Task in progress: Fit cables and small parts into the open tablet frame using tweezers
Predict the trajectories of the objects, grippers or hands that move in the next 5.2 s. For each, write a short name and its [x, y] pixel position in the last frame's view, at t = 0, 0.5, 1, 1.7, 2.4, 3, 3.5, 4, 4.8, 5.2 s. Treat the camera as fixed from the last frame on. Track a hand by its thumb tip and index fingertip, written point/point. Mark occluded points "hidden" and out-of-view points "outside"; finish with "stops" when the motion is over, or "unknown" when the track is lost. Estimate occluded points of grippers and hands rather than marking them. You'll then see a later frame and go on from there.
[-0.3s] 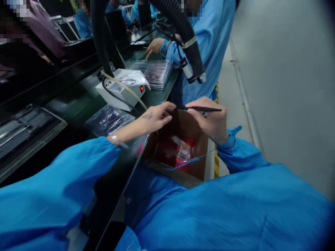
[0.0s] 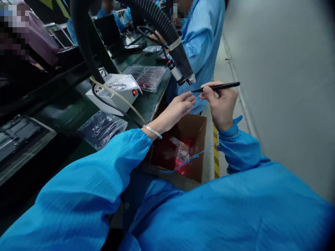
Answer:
black tweezers: [217, 87] [206, 94] [156, 120] outside outside [8, 214] outside outside outside outside
left hand: [193, 108]/[194, 92] [142, 135]/[146, 107] outside outside outside outside outside unknown
right hand: [205, 86]/[201, 88] [210, 87]/[203, 92] [153, 119]/[156, 113] outside outside [1, 236]/[20, 224] outside outside outside outside

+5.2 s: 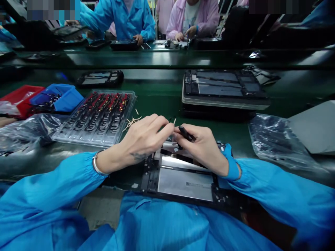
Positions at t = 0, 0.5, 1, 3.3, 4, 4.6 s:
black tweezers: [186, 134] [186, 126] [187, 127] hidden [197, 133] [210, 145]
black flex cable: [175, 136] [175, 135] [172, 125] hidden [173, 132] [184, 141]
beige backing strip: [174, 122] [142, 116] hidden hidden hidden hidden
left hand: [171, 131]/[168, 131] [136, 116]/[136, 118] [173, 118]/[176, 124] [116, 193]/[124, 183] [176, 132]/[173, 138] [166, 143]/[168, 141]
right hand: [173, 134]/[172, 141] [172, 129]/[174, 138] [172, 128]/[171, 132] unknown

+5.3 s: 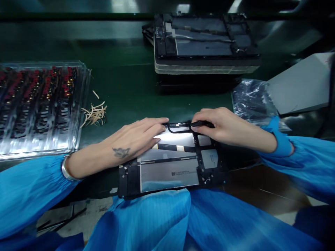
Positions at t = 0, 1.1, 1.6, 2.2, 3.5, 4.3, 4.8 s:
black tweezers: [202, 124] [200, 125] [198, 126] [290, 175] hidden [291, 147] [294, 147]
open tablet frame: [172, 158] [172, 158] [172, 158] [172, 158] hidden [206, 116] [206, 117]
black flex cable: [178, 130] [182, 126] [180, 126] [184, 126] hidden hidden hidden
left hand: [157, 140]/[163, 133] [158, 138]/[173, 134] [157, 140]/[171, 132] [174, 130]/[187, 126] unknown
right hand: [193, 127]/[193, 131] [193, 128]/[196, 131] [194, 128]/[197, 132] [232, 152]/[202, 146] unknown

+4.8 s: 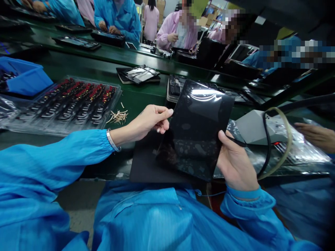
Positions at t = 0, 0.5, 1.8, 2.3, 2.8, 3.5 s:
black tweezers: [236, 141] [225, 155] [233, 149] [271, 144] [263, 154] [252, 150]
open tablet frame: [196, 130] [173, 135] [107, 61] [120, 67] [141, 76] [141, 76]
black foam pad: [156, 165] [156, 165] [124, 81] hidden hidden hidden
left hand: [176, 111]/[167, 121] [175, 118]/[174, 109] [94, 54]/[65, 10] unknown
right hand: [219, 131]/[212, 128] [190, 164]/[187, 156] [224, 151]/[221, 132] [256, 136]/[259, 130] [251, 150]/[249, 147] [243, 147]/[239, 145]

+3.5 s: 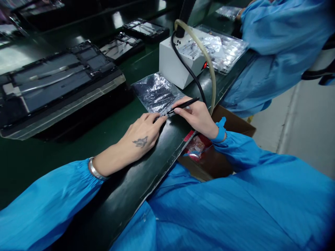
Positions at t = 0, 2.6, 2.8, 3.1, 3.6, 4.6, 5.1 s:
black tweezers: [183, 105] [186, 141] [105, 156] [19, 173] [51, 162] stops
open tablet frame: [55, 78] [33, 167] [77, 217] [94, 205] [90, 210] stops
black foam pad: hidden outside outside [113, 246] [111, 248] stops

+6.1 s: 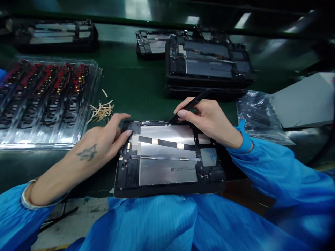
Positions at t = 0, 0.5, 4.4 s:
black tweezers: [191, 105] [196, 105] [314, 146]
left hand: [127, 132]/[128, 118] [128, 134]/[128, 117] [222, 141]/[233, 138]
right hand: [176, 112]/[176, 116] [179, 113]/[177, 115] [298, 142]/[286, 138]

